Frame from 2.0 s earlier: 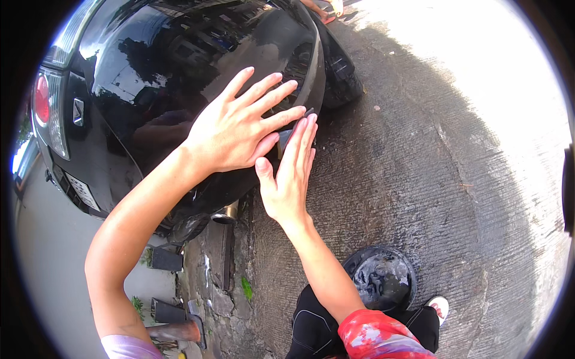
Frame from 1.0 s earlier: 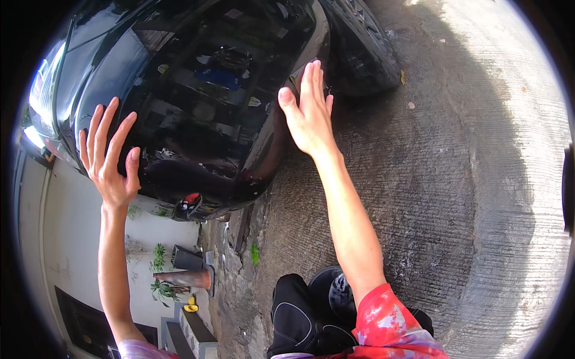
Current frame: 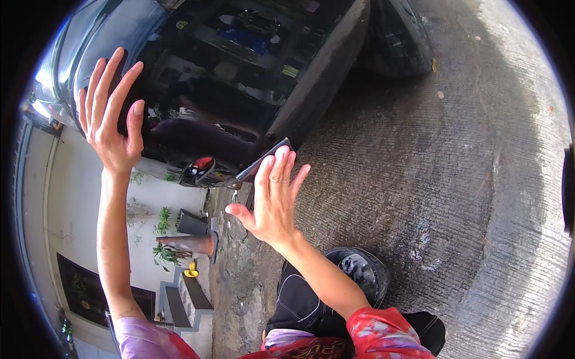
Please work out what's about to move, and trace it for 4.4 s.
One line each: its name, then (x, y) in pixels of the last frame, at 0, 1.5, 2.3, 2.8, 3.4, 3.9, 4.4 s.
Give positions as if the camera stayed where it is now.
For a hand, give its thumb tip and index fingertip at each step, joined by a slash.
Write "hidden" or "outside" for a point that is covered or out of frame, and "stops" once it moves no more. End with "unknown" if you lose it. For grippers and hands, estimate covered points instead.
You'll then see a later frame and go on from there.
folded dark sandpaper sheet: (265, 160) (269, 155) (166, 174) (187, 175) (160, 176) (369, 293) (377, 263)
left hand: (136, 95)/(137, 62) (145, 82)/(146, 50) (155, 153)/(139, 129) (157, 167)/(163, 161) (162, 171)/(163, 163) stops
right hand: (225, 212)/(272, 150) (226, 197)/(288, 141) (170, 194)/(161, 167) (195, 193)/(177, 175) (172, 178)/(150, 170) (366, 294)/(375, 296) (374, 270)/(381, 272)

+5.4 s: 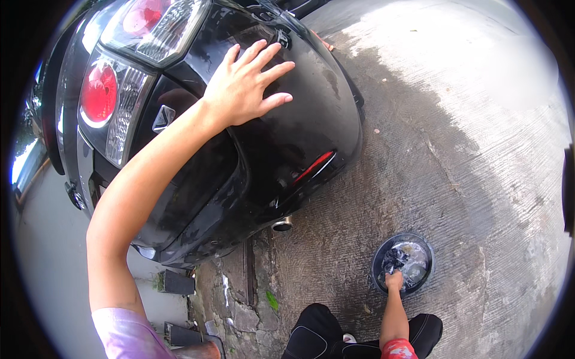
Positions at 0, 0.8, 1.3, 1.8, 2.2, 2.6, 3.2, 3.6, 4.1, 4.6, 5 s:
folded dark sandpaper sheet: (392, 267) (447, 353) outside outside outside outside outside outside outside outside (384, 342)
dark fluffy wash cloth: (395, 257) (395, 257) (395, 257) (395, 257) (395, 257) (395, 257) (395, 257) (395, 257) (395, 257) (400, 256) (396, 271)
black SUV tailgate: (99, 184) (99, 184) (105, 204) (118, 202) (108, 196) (82, 189) hidden hidden hidden hidden hidden
left hand: (286, 94)/(292, 61) (132, 243)/(143, 240) (95, 212)/(114, 202) (107, 207)/(112, 202) (97, 203)/(100, 200) (69, 202)/(69, 202) unknown
right hand: (387, 274)/(394, 273) (441, 355)/(448, 350) outside outside outside outside outside outside outside outside (382, 342)/(385, 346)

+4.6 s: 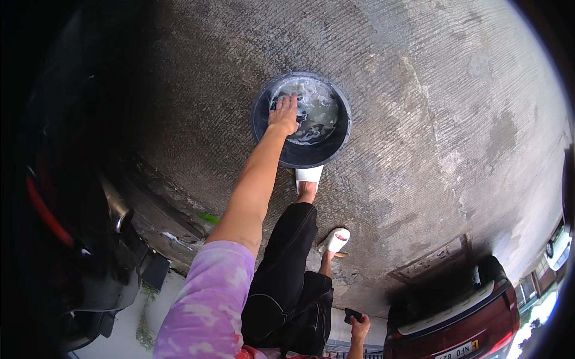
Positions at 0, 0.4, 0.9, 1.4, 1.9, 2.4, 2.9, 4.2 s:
folded dark sandpaper sheet: (353, 316) (334, 251) (305, 264) (271, 276) (253, 259) (282, 286) (118, 293) (105, 300)
dark fluffy wash cloth: (287, 109) (279, 148) (134, 326) hidden (79, 311) (98, 310) (117, 316) (98, 313)
left hand: (296, 123)/(293, 97) (286, 163)/(275, 148) (144, 321)/(145, 268) unknown
right hand: (351, 317)/(357, 316) (333, 254)/(339, 255) (151, 293)/(151, 279) (277, 279)/(282, 285) (256, 264)/(263, 262) (283, 289)/(281, 275) (125, 297)/(110, 289) (101, 287)/(88, 290)

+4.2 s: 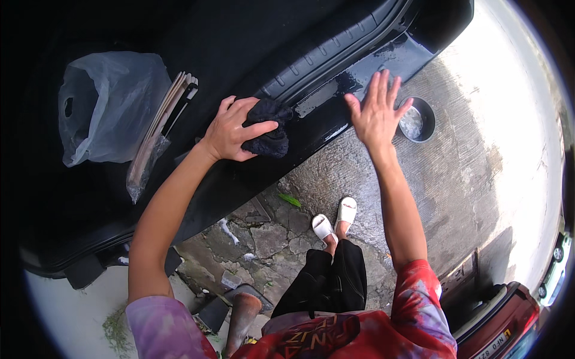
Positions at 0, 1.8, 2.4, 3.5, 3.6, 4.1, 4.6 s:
folded dark sandpaper sheet: (379, 95) (281, 140) (339, 98) (256, 163) (287, 133) (312, 117) (330, 112)
dark fluffy wash cloth: (268, 127) (245, 111) (241, 113) (242, 110) (240, 111) (243, 107) (250, 106)
left hand: (254, 149)/(274, 124) (242, 123)/(232, 97) (238, 124)/(228, 99) (237, 121)/(229, 96) (236, 120)/(228, 95) (241, 113)/(231, 90) (245, 113)/(235, 88)
right hand: (345, 97)/(380, 73) (263, 137)/(295, 116) (290, 115)/(321, 94) (230, 177)/(256, 147) (255, 150)/(286, 123) (269, 135)/(301, 112) (285, 114)/(322, 95)

